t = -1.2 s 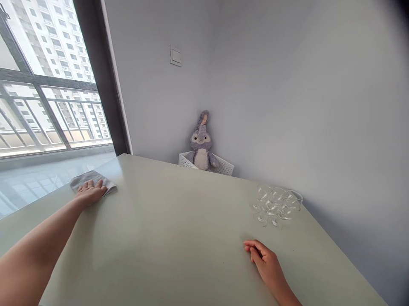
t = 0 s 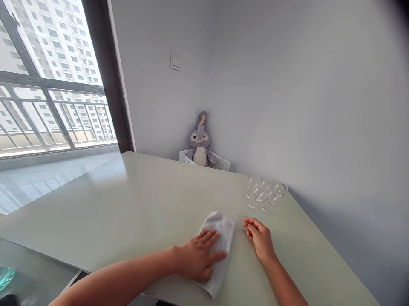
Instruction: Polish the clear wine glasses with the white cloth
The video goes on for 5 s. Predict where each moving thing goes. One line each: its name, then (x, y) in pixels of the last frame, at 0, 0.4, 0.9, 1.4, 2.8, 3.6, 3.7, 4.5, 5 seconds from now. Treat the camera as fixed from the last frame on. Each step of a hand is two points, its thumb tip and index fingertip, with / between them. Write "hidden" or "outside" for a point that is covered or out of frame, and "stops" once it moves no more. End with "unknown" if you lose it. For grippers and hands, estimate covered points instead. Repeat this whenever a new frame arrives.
white cloth: (216, 251) (125, 200) (149, 232) (215, 241) (278, 238) (266, 254) stops
clear wine glass: hidden hidden hidden hidden hidden (255, 196) (254, 196) (202, 193) (182, 183)
clear wine glass: hidden hidden hidden hidden hidden hidden hidden (271, 199) (253, 198)
left hand: (210, 272)/(226, 252) (134, 208)/(134, 198) (155, 250)/(161, 232) (199, 240)/(210, 224) (204, 239)/(210, 231) (204, 214)/(210, 214) (202, 212)/(209, 212) (203, 206)/(201, 196) (184, 187)/(184, 186)
right hand: (248, 225)/(244, 221) (247, 225)/(243, 221) (245, 226)/(241, 221) (208, 239)/(206, 219) (260, 244)/(254, 228) (258, 212)/(258, 209) (252, 204)/(253, 202) (264, 209)/(271, 207) (247, 205)/(248, 204)

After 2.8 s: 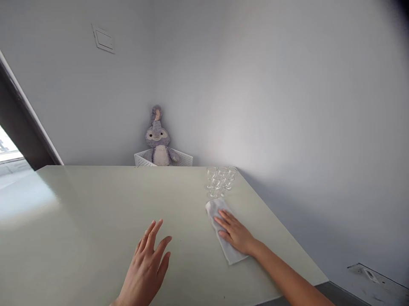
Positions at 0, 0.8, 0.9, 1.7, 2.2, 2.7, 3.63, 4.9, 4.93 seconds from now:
white cloth: (227, 230) (215, 255) stops
clear wine glass: hidden (214, 187) (214, 187) (162, 199) (137, 193) (108, 184) stops
clear wine glass: hidden hidden hidden (227, 186) (214, 189) (177, 202) (106, 194) (100, 193) (100, 193)
clear wine glass: hidden hidden hidden hidden hidden hidden (210, 183) (120, 214) (115, 216)
left hand: (165, 252)/(171, 241) (165, 222)/(173, 220) (164, 221)/(171, 218) (165, 213)/(162, 202) (141, 197)/(141, 195) (110, 197)/(103, 190) (114, 198)/(113, 197) (127, 219)/(129, 220) (123, 219)/(125, 220)
right hand: (222, 232)/(216, 218) (218, 202)/(218, 199) (213, 195)/(214, 193) (223, 197)/(229, 193) (209, 197)/(210, 196) (170, 209)/(171, 207) (204, 201)/(203, 197) (171, 212)/(168, 208) (176, 211)/(173, 207)

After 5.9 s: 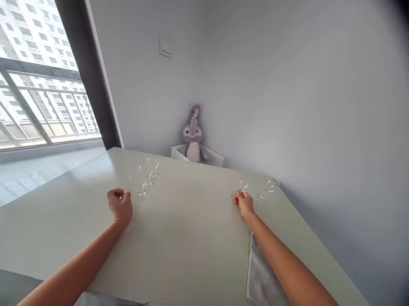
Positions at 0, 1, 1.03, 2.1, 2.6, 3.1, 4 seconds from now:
clear wine glass: (242, 190) (134, 206) (133, 206) (129, 195) stops
clear wine glass: (269, 188) (270, 190) (270, 189) (178, 212) (117, 220) (120, 205) (120, 204)
left hand: (130, 193)/(123, 190) (143, 210)/(141, 209) (141, 208)/(139, 208) (131, 209)/(127, 201) (136, 218)/(135, 217) (137, 207)/(135, 204) (121, 200)/(112, 191)
right hand: (237, 192)/(237, 192) (259, 193)/(264, 192) (260, 192)/(266, 192) (178, 215)/(177, 211) (197, 223)/(192, 224) (251, 216)/(247, 215) (272, 219)/(270, 216)

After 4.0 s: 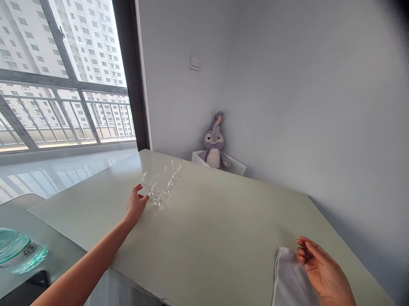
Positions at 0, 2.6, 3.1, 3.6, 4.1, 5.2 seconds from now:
white cloth: (294, 281) (317, 243) (233, 248) (212, 240) (248, 221) (239, 225)
clear wine glass: (154, 191) (154, 191) (146, 206) (150, 212) (216, 196) (225, 211)
right hand: (306, 244)/(303, 239) (310, 236)/(313, 238) (232, 244)/(227, 236) (198, 242)/(197, 236) (253, 210)/(246, 208) (233, 217)/(224, 221)

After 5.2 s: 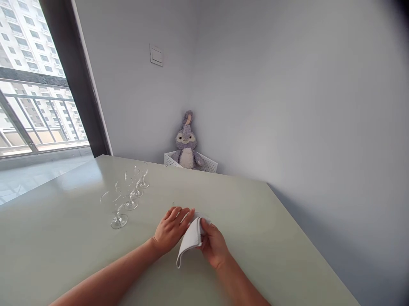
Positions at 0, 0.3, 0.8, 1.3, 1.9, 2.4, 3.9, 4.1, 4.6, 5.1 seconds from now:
white cloth: (191, 238) (196, 242) (199, 240) (198, 239) (207, 226) (198, 218) (194, 234) (198, 230) (187, 248) (182, 265)
clear wine glass: (190, 218) (195, 228) (197, 227) (196, 228) (198, 227) (191, 223) (185, 221) (185, 217) (169, 205) (182, 215)
left hand: (187, 224)/(195, 214) (195, 237)/(196, 224) (193, 232)/(191, 233) (192, 232)/(190, 236) (190, 229)/(188, 238) (186, 225)/(182, 234) (190, 217)/(189, 207) (189, 214)/(187, 204) (173, 199)/(168, 194) (191, 222)/(186, 207)
right hand: (202, 219)/(194, 225) (199, 242)/(197, 244) (201, 241)/(197, 244) (200, 241)/(197, 248) (208, 233)/(208, 239) (195, 237)/(191, 219) (196, 226)/(193, 229) (205, 220)/(201, 224) (191, 252)/(181, 241) (186, 226)/(183, 221)

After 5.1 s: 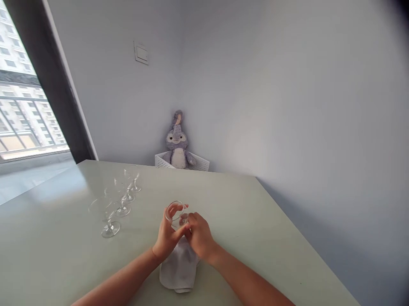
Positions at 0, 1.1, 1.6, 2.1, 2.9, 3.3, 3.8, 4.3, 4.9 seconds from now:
white cloth: (180, 266) (180, 266) (180, 266) (179, 253) (213, 208) (188, 203) (191, 209) (196, 211) (197, 211)
clear wine glass: (133, 180) (133, 180) (133, 180) (144, 179) (183, 189) (186, 194) (189, 201) (195, 201) (198, 204)
clear wine glass: (178, 216) (249, 187) stops
left hand: (187, 222)/(182, 207) (172, 212)/(170, 202) (145, 182)/(130, 181) (153, 181)/(151, 181) (183, 196)/(179, 187) (183, 199)/(182, 191) (185, 204)/(189, 197) (191, 207)/(193, 195) (187, 208)/(188, 203)
right hand: (183, 227)/(179, 221) (250, 197)/(253, 193) (216, 217)/(214, 215) (170, 282)/(169, 268) (220, 185)/(213, 184) (189, 204)/(186, 200) (189, 209)/(188, 208) (198, 204)/(195, 208) (198, 212)/(192, 210)

